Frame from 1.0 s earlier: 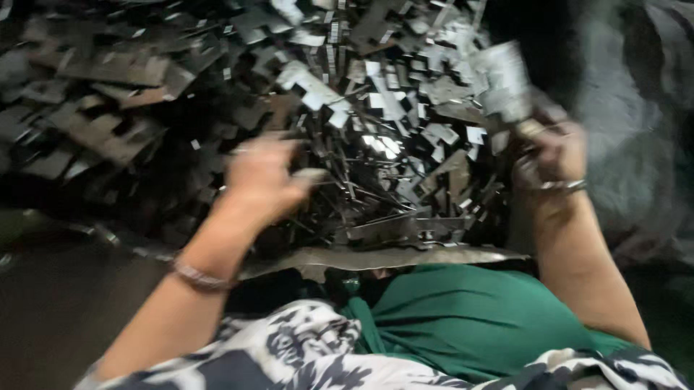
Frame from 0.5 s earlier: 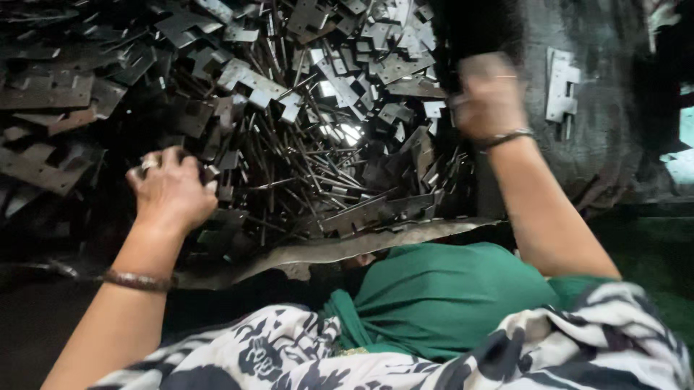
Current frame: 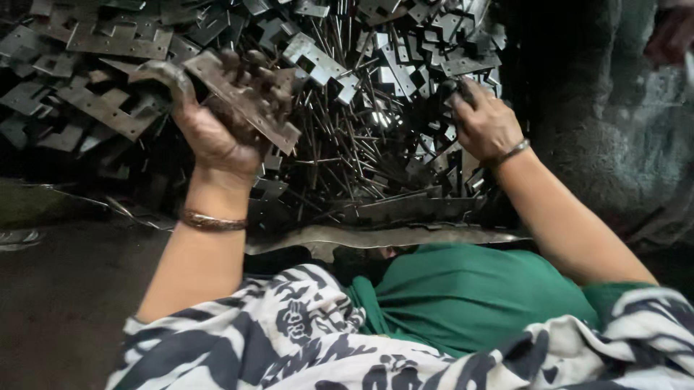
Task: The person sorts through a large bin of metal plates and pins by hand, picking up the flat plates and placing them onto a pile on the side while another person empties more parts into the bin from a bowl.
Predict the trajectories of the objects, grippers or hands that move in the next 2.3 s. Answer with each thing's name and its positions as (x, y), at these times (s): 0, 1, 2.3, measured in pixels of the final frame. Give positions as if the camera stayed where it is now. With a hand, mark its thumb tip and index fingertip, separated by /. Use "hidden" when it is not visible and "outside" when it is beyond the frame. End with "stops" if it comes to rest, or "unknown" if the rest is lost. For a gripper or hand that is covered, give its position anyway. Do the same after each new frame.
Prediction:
bunch of brownish metal hinge plates: (244, 97) (382, 144) (294, 97)
shiny notched metal hinge plate: hidden (450, 93) (619, 90)
left hand: (254, 73)/(273, 67) (368, 118)/(383, 105) (281, 99)/(290, 108)
right hand: (462, 117)/(456, 93) (462, 134)/(469, 111) (455, 107)/(449, 77)

